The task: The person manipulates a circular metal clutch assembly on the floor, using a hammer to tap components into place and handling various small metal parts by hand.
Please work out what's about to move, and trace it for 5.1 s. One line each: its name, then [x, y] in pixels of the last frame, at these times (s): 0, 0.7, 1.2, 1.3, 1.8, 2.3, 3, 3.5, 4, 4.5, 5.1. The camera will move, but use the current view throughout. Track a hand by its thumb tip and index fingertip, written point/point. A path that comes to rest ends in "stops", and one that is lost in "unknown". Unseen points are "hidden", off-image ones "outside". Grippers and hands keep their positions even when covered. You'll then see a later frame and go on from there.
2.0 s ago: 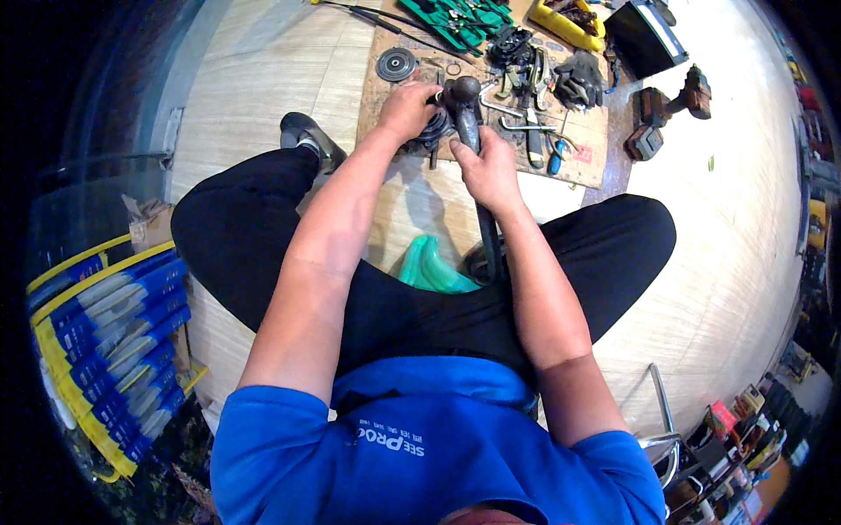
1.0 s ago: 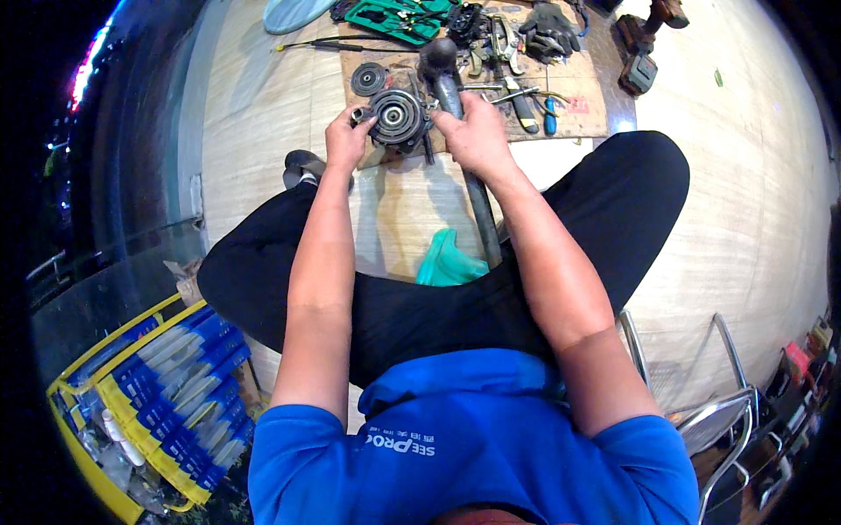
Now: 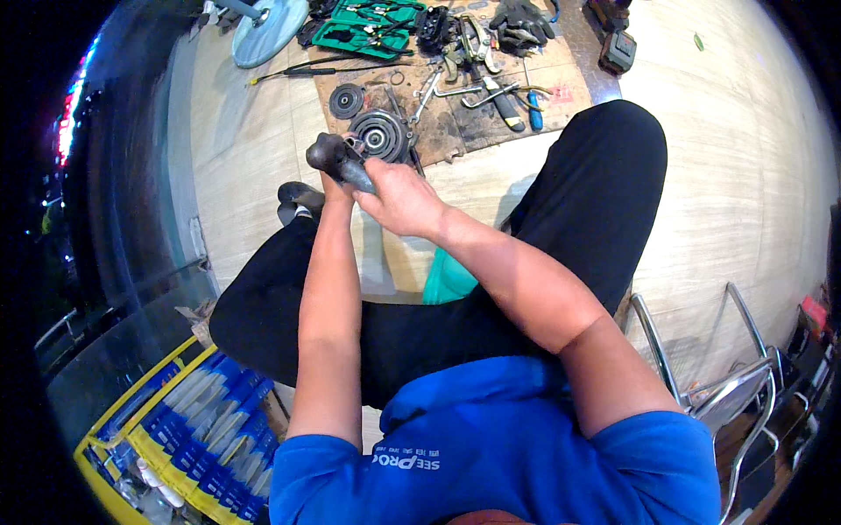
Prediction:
ball-peen hammer with long grey handle: [353, 173] [359, 172] [369, 167] [360, 172] [365, 170] [353, 179] [356, 176] [416, 123] [468, 104] [419, 126] [389, 136]
small cylindrical metal socket: hidden hidden hidden hidden hidden hidden hidden [355, 128] [372, 127] [381, 124] hidden
left hand: [361, 146]/[358, 137] [358, 147]/[357, 138] [364, 144]/[364, 136] [357, 148]/[356, 139] [365, 146]/[360, 137] [362, 147]/[355, 139] [365, 145]/[357, 137] [369, 130]/[362, 120] [384, 129]/[378, 116] [384, 130]/[381, 117] [385, 136]/[377, 117]
right hand: [364, 191]/[379, 178] [368, 193]/[381, 179] [375, 189]/[390, 176] [367, 195]/[382, 181] [369, 192]/[383, 180] [364, 200]/[377, 183] [365, 198]/[378, 184] [404, 143]/[422, 137] [453, 115]/[467, 120] [412, 146]/[427, 140] [387, 160]/[403, 151]

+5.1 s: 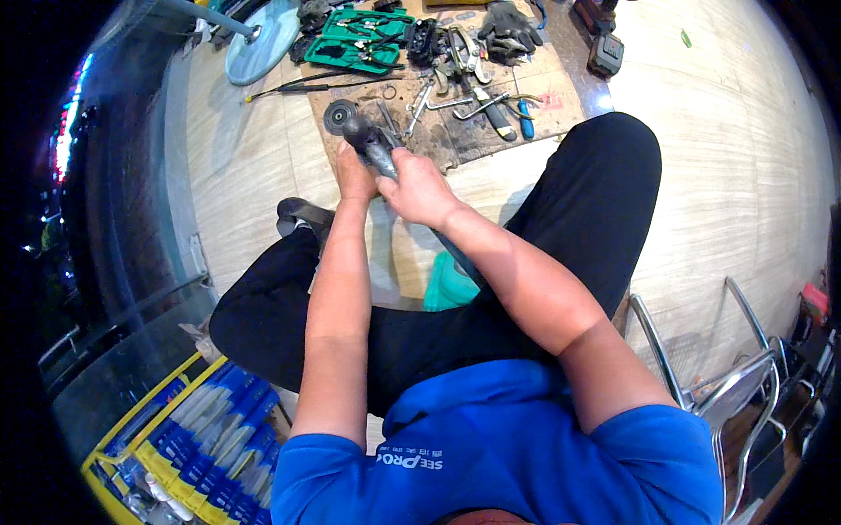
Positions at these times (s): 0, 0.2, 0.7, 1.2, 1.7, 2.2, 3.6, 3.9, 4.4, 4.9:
ball-peen hammer with long grey handle: [378, 156] [375, 161] [383, 163] [377, 169] [412, 134] [416, 131] [350, 202] [353, 197] [350, 196] [358, 196]
small cylindrical metal socket: hidden hidden hidden hidden [325, 149] [330, 160] [345, 163] hidden hidden hidden
left hand: [375, 154]/[366, 136] [378, 154]/[366, 132] [385, 152]/[371, 126] [376, 159]/[362, 130] [342, 147]/[338, 146] [345, 159]/[341, 154] [356, 165]/[352, 161] [358, 167]/[351, 160] [349, 174]/[345, 165] [360, 167]/[353, 160]
right hand: [378, 180]/[393, 170] [380, 182]/[394, 172] [383, 186]/[398, 176] [379, 189]/[394, 179] [402, 152]/[414, 147] [409, 151]/[420, 148] [364, 221]/[376, 206] stops

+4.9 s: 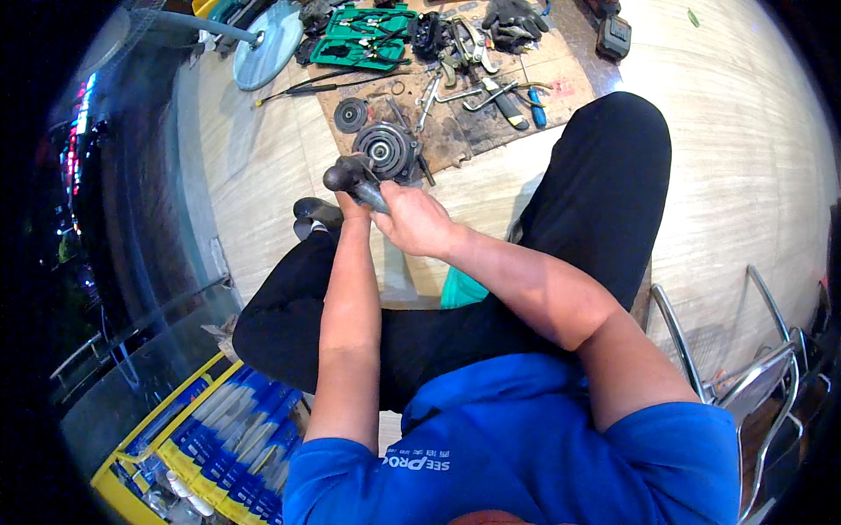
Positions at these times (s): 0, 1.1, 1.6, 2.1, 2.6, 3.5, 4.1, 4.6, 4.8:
ball-peen hammer with long grey handle: [368, 193] [459, 105] [426, 124] [370, 174] [374, 169] [369, 170] [366, 200] [351, 238] [352, 238]
small cylindrical metal socket: hidden [372, 143] [371, 144] [367, 146] [368, 145] [369, 143] [355, 143] [345, 161] [341, 161]
left hand: [372, 163]/[365, 157] [382, 145]/[377, 135] [381, 145]/[375, 136] [383, 146]/[377, 137] [378, 153]/[373, 144] [371, 151]/[368, 142] [371, 142]/[364, 139] [361, 160]/[355, 155] [357, 158]/[351, 158]
right hand: [377, 213]/[389, 196] [445, 119]/[461, 124] [422, 145]/[435, 139] [382, 196]/[393, 179] [381, 192]/[394, 179] [379, 191]/[390, 175] [379, 224]/[390, 207] [372, 256]/[376, 239] [372, 255]/[376, 239]

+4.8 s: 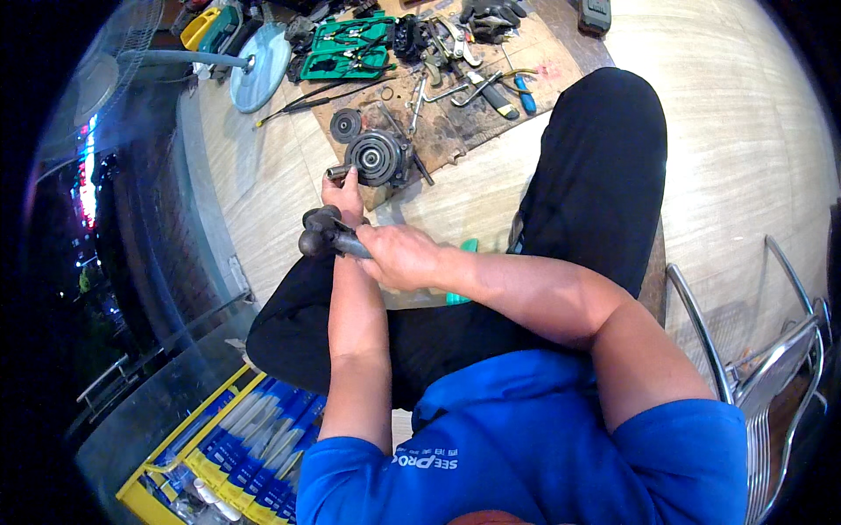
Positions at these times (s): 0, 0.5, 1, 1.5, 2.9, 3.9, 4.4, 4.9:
ball-peen hammer with long grey handle: [347, 244] [347, 239] [357, 206] [354, 195] [360, 196] [438, 98] [366, 160] [356, 177]
small cylindrical metal socket: [338, 172] [345, 172] [357, 167] [359, 167] hidden [362, 154] [365, 152] [368, 149]
left hand: [353, 168]/[348, 168] [359, 168]/[353, 167] [369, 165]/[363, 163] [370, 167]/[363, 165] [368, 171]/[360, 169] [370, 153]/[365, 146] [365, 158]/[361, 152] [377, 151]/[373, 143]
right hand: [367, 259]/[371, 243] [367, 258]/[372, 241] [369, 222]/[374, 194] [364, 213]/[374, 195] [370, 216]/[382, 200] [423, 113]/[440, 115] [371, 183]/[383, 169] [366, 194]/[381, 154]

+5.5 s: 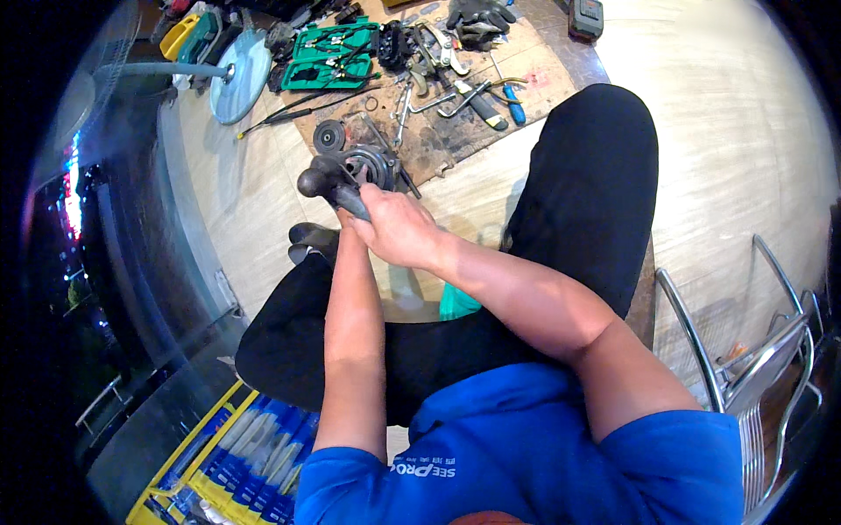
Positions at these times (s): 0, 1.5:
ball-peen hammer with long grey handle: [347, 198] [414, 117]
small cylindrical metal socket: [352, 167] [302, 187]
left hand: [349, 171]/[353, 162] [318, 180]/[307, 180]
right hand: [358, 220]/[371, 204] [396, 136]/[416, 136]

